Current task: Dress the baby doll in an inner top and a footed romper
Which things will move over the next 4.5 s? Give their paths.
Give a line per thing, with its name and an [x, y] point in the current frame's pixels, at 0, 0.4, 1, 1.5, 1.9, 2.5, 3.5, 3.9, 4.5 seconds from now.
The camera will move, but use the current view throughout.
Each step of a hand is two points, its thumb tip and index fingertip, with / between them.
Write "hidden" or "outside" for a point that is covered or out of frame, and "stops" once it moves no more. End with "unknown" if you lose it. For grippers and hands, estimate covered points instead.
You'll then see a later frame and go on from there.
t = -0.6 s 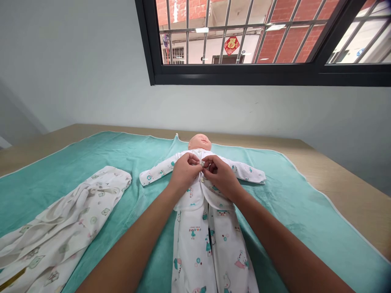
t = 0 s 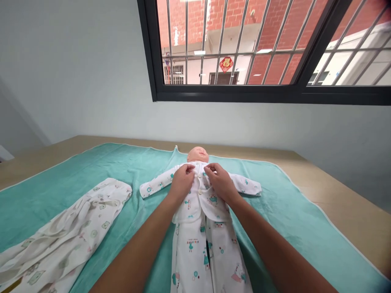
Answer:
left hand: [193, 170]/[196, 167] [199, 162]/[197, 167] [203, 159]/[202, 160] [200, 160]/[199, 163] [198, 160]/[194, 162] [197, 160]/[194, 166] [194, 160]/[195, 154] [195, 159]/[191, 154] [194, 161]/[191, 157]
right hand: [206, 164]/[206, 167] [198, 163]/[204, 168] [205, 157]/[206, 163] [202, 162]/[202, 163] [198, 162]/[198, 162] [198, 162]/[198, 162] [198, 162]/[197, 161] [198, 161]/[196, 159] [198, 161]/[198, 162]

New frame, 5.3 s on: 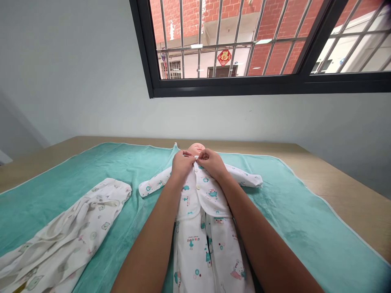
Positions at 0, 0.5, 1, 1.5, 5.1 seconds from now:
right hand: [199, 161]/[199, 159] [199, 160]/[195, 158] [197, 159]/[194, 157] [197, 157]/[195, 162] [317, 263]/[302, 261]

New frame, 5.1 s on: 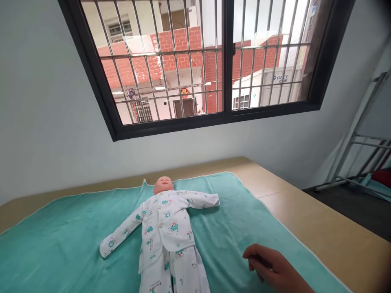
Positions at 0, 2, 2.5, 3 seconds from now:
right hand: [249, 258]/[244, 262] [235, 276]/[233, 281] [236, 276]/[233, 282] [196, 224]/[199, 234]

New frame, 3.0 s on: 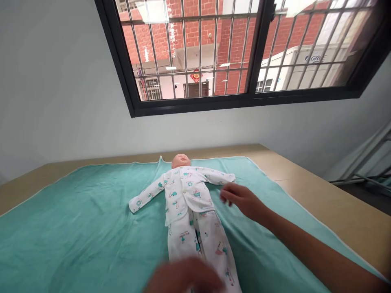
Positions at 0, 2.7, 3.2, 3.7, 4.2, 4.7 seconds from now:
cream footed romper with green prints: hidden hidden hidden [209, 256] [281, 239] [283, 218]
right hand: [222, 193]/[224, 202] [182, 139]/[182, 146] [128, 188]/[129, 185] [213, 270]/[195, 202] [292, 207]/[278, 193] [253, 183]/[243, 164]

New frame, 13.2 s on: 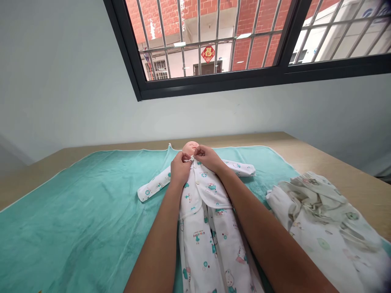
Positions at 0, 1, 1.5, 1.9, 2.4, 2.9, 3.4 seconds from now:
left hand: [191, 162]/[190, 159] [185, 166]/[192, 166] [201, 172]/[196, 173] unknown
right hand: [196, 157]/[196, 157] [194, 176]/[200, 171] [202, 171]/[202, 174] [202, 170]/[200, 173] [202, 167]/[207, 168] [200, 189]/[200, 186] [202, 185]/[208, 186]

